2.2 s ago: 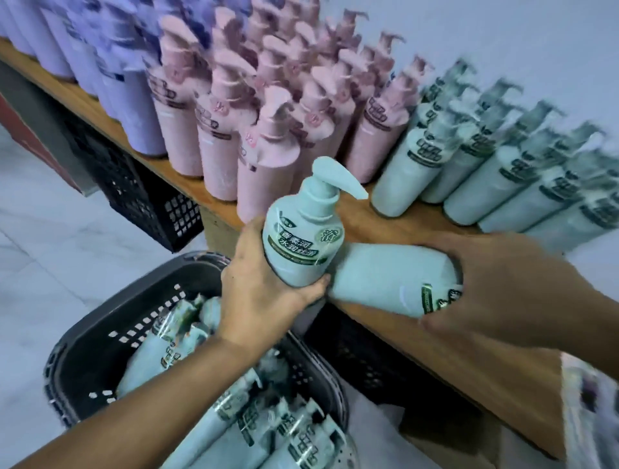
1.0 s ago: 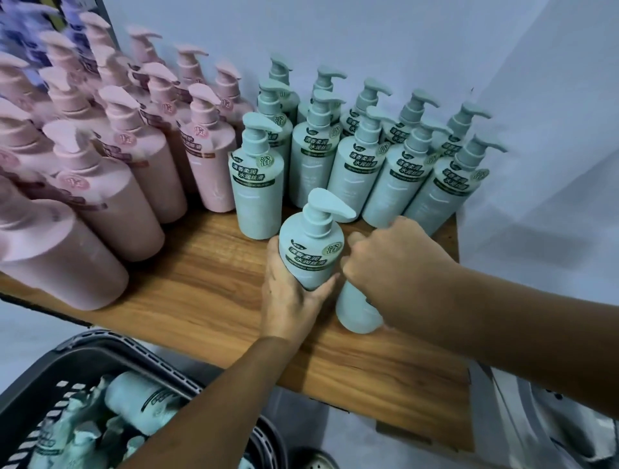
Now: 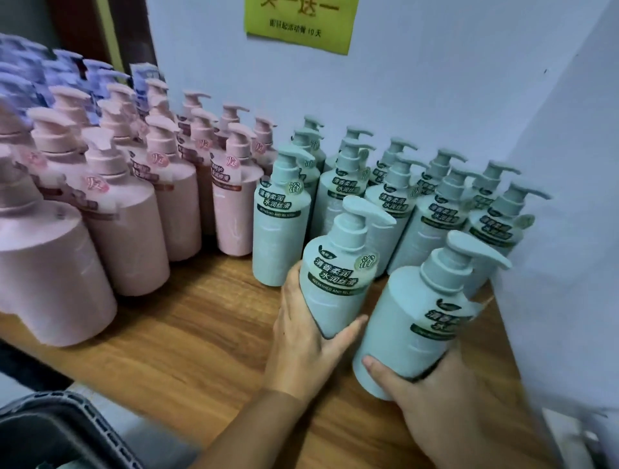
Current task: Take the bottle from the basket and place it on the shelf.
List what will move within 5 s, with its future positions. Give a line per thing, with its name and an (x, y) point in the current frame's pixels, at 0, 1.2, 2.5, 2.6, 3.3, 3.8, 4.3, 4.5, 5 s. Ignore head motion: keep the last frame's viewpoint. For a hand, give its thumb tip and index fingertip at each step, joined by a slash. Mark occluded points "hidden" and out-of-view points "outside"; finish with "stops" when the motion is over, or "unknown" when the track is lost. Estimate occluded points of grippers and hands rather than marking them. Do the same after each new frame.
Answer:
mint green pump bottle: (338, 276) (328, 228) (331, 216) stops
mint green pump bottle: (418, 322) (382, 251) (373, 267) stops
left hand: (365, 318)/(303, 255) (345, 284)/(292, 238) (103, 378)/(107, 360) (49, 427)/(59, 405) outside outside outside outside outside
right hand: (357, 377)/(407, 334) (339, 293)/(406, 264) (301, 311)/(329, 279) (188, 400)/(197, 385) outside outside outside outside outside

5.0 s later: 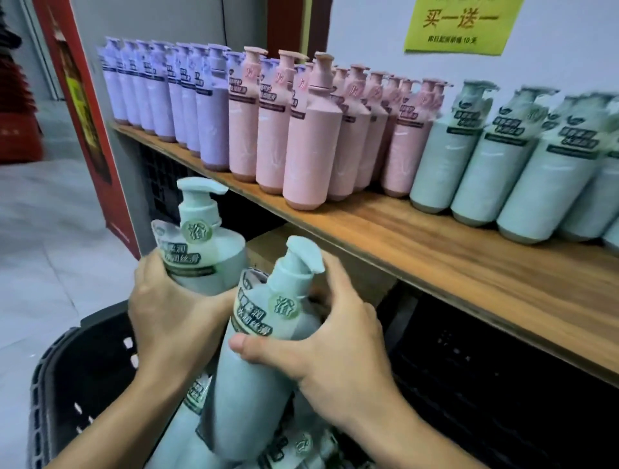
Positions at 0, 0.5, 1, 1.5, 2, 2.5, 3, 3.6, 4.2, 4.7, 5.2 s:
mint green pump bottle: (200, 271) (448, 131) (470, 133) (466, 132) (435, 127) (428, 122) (416, 122) (419, 124) (345, 258) stops
mint green pump bottle: (261, 363) (472, 210) (486, 187) (476, 184) (447, 172) (437, 171) (421, 171) (422, 171) (429, 170) stops
left hand: (252, 285)/(199, 263) (452, 155)/(388, 123) (466, 155)/(405, 127) (435, 201)/(391, 143) (416, 179)/(378, 142) (411, 180)/(397, 129) (393, 177)/(382, 133) (396, 193)/(385, 143) (297, 248)/(307, 241) (208, 402)/(206, 381) (235, 461)/(208, 399)
right hand: (226, 361)/(283, 255) (491, 146)/(510, 100) (501, 145)/(568, 77) (452, 206)/(553, 126) (424, 181)/(505, 140) (424, 180)/(484, 155) (412, 184)/(458, 169) (413, 190)/(453, 181) (361, 182)/(375, 179) (246, 428)/(268, 415) outside/(259, 447)

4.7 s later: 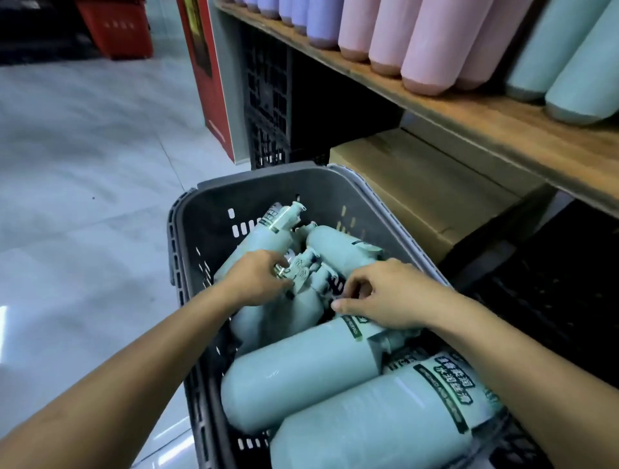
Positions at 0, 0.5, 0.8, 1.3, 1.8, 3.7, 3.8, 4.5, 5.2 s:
mint green pump bottle: (305, 372) (306, 377) (299, 349) (297, 318) (295, 298) hidden hidden outside outside
mint green pump bottle: (385, 421) (385, 421) (385, 421) (385, 421) (341, 417) hidden hidden hidden hidden
left hand: (290, 283)/(288, 267) (308, 333)/(288, 283) (309, 299)/(299, 268) (329, 342)/(309, 304) (328, 303)/(311, 274) unknown
right hand: (327, 304)/(345, 302) (364, 384)/(336, 323) (332, 317)/(336, 285) (411, 382)/(368, 319) (418, 361)/(396, 321) unknown

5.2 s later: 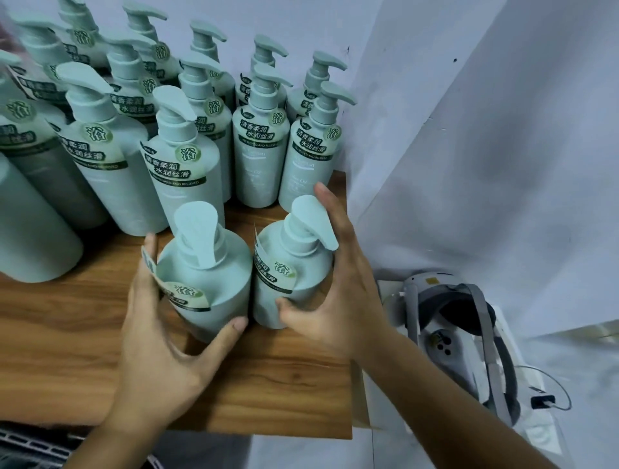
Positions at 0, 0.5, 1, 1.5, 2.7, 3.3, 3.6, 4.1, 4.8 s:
mint green pump bottle: (205, 278) (217, 272) (229, 252) (250, 225) (259, 183) (205, 179) stops
mint green pump bottle: (288, 269) (312, 266) (315, 249) (324, 226) (325, 195) hidden hidden hidden hidden
left hand: (242, 318)/(172, 241) (275, 303)/(197, 245) (275, 281)/(206, 243) (277, 267)/(224, 267) (252, 250)/(239, 230) outside outside outside outside
right hand: (277, 297)/(318, 189) (288, 302)/(325, 225) (275, 284)/(335, 214) (293, 265)/(337, 222) (299, 234)/(338, 205) outside outside outside outside

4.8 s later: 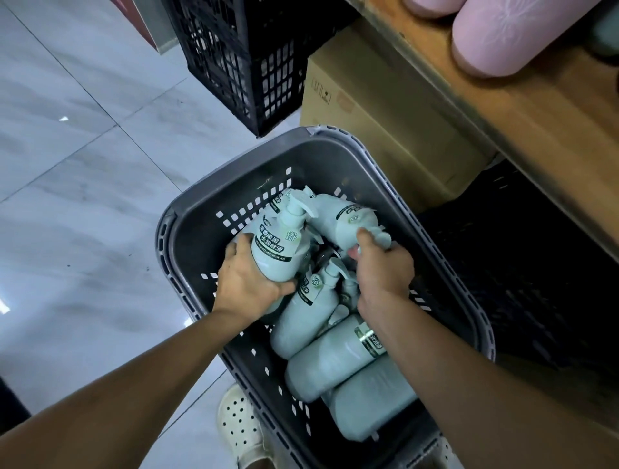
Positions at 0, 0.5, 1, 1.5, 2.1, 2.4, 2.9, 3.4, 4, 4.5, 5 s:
mint green pump bottle: (278, 253) (280, 256) (271, 246) outside outside outside outside outside outside hidden hidden
mint green pump bottle: (345, 222) (350, 205) (364, 195) outside outside outside outside outside outside outside outside
left hand: (297, 285)/(258, 246) (297, 288)/(259, 244) (299, 275)/(258, 243) outside outside outside outside outside outside outside outside
right hand: (361, 226)/(359, 243) (315, 194)/(378, 194) (336, 206)/(383, 161) unknown

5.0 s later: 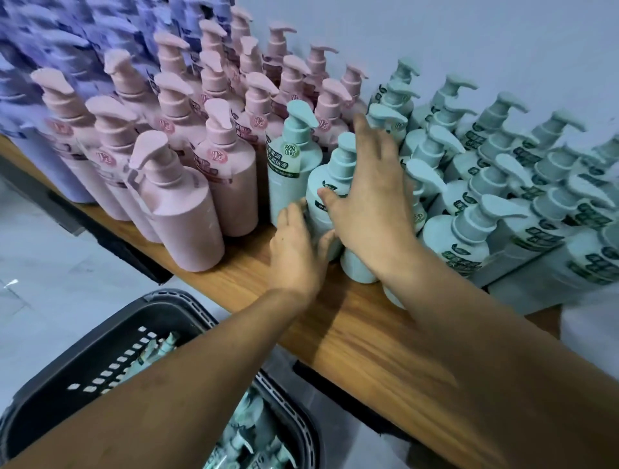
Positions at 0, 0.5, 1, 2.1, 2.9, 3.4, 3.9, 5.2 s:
mint green pump bottle: (150, 414) (150, 414) (150, 414) (154, 405) (143, 404) (225, 378) (412, 320) (465, 312)
mint green pump bottle: hidden hidden hidden (158, 459) (151, 455) (202, 436) (529, 383) (550, 358)
left hand: (330, 230)/(306, 201) (331, 228)/(307, 196) (262, 289)/(262, 271) (155, 445)/(145, 402) (156, 436)/(130, 403) unknown
right hand: (320, 188)/(356, 110) (326, 183)/(352, 122) (253, 318)/(253, 295) (134, 445)/(181, 417) (129, 463)/(169, 422) (156, 456)/(212, 386) (476, 377)/(528, 308) (505, 369)/(577, 352)

